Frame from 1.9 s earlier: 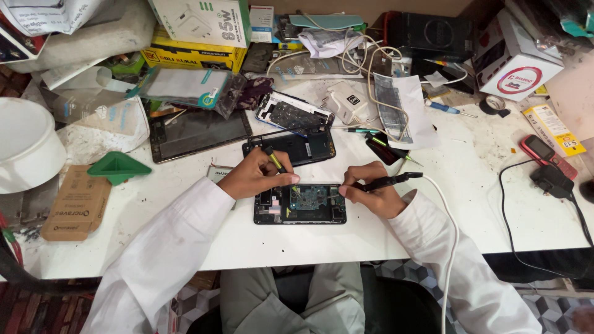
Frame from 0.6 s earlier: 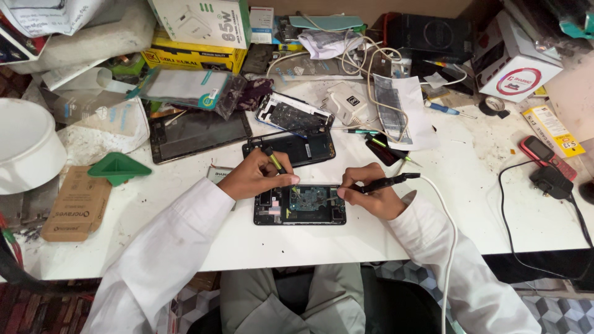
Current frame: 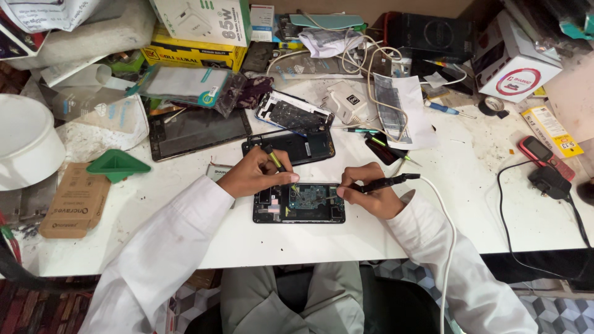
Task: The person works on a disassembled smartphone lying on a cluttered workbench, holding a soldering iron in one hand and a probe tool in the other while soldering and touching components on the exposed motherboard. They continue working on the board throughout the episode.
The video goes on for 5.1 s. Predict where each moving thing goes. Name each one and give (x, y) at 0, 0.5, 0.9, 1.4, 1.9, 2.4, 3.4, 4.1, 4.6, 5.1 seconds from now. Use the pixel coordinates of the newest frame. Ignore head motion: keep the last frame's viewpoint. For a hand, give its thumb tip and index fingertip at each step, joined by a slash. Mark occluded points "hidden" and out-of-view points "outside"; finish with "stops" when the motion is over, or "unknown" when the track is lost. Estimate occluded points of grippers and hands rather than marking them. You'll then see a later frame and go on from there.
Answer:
black soldering iron with white cord: (373, 186) (368, 178) (363, 172) (366, 173) (365, 174) (363, 174) (359, 172) (365, 172) (365, 170) (367, 166)
left hand: (294, 180)/(279, 187) (294, 181)/(283, 185) (294, 180)/(277, 187) (295, 180)/(276, 187) (295, 179)/(284, 184) (297, 177)/(288, 179) (294, 181)/(279, 186) (294, 183)/(282, 187) stops
right hand: (341, 191)/(351, 197) (336, 188)/(346, 185) (336, 189)/(339, 183) (338, 186)/(345, 187) (338, 188)/(346, 190) (336, 191)/(344, 191) (333, 187)/(341, 188) (339, 183)/(349, 186) (339, 181)/(351, 185) (339, 178)/(350, 183)

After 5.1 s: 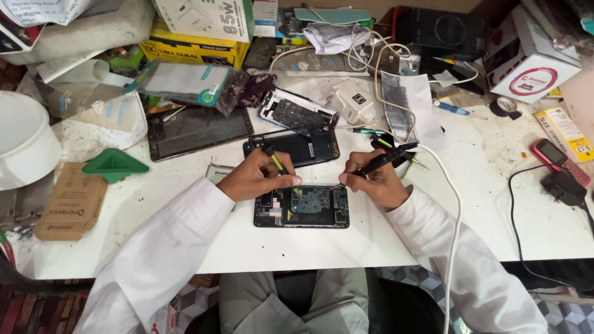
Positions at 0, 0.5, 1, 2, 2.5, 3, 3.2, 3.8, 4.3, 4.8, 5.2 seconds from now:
left hand: (297, 183)/(287, 184) (297, 182)/(267, 188) (298, 183)/(280, 188) (297, 183)/(262, 187) (296, 183)/(268, 190) (296, 183)/(260, 186) (297, 183)/(266, 190) (298, 183)/(259, 184) (298, 182)/(267, 188) (299, 182)/(288, 182) (298, 182)/(288, 183)
right hand: (342, 179)/(354, 184) (342, 181)/(353, 187) (343, 180)/(355, 185) (340, 182)/(351, 189) (341, 184)/(351, 190) (338, 186)/(346, 191) (337, 187)/(345, 190) stops

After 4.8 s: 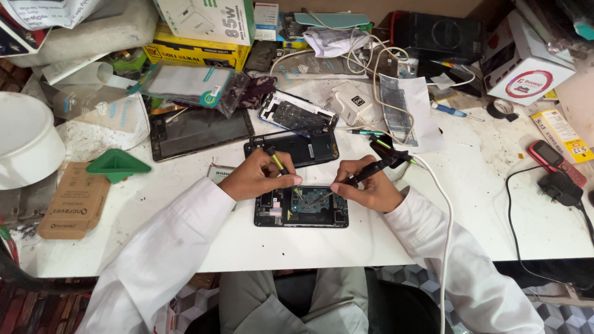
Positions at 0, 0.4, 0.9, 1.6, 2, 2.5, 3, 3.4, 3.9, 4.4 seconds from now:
left hand: (299, 183)/(288, 183) (298, 183)/(288, 184) (297, 183)/(275, 191) (297, 184)/(278, 189) (299, 184)/(265, 187) (298, 185)/(276, 189) (299, 183)/(265, 189) (299, 185)/(287, 188) (298, 184)/(276, 191) (298, 183)/(269, 189)

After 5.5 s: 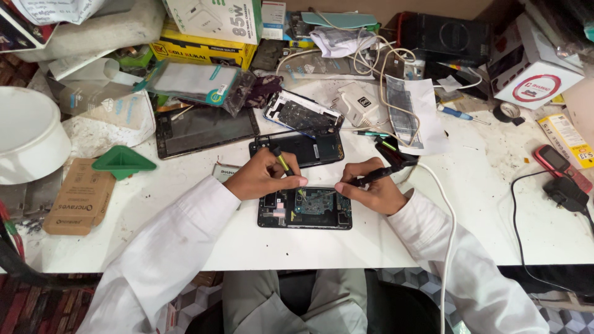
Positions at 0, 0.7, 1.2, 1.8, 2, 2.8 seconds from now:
left hand: (304, 185)/(293, 185) (302, 183)/(267, 186) (303, 184)/(268, 185) (302, 184)/(292, 185) (303, 184)/(272, 188) (300, 184)/(271, 188)

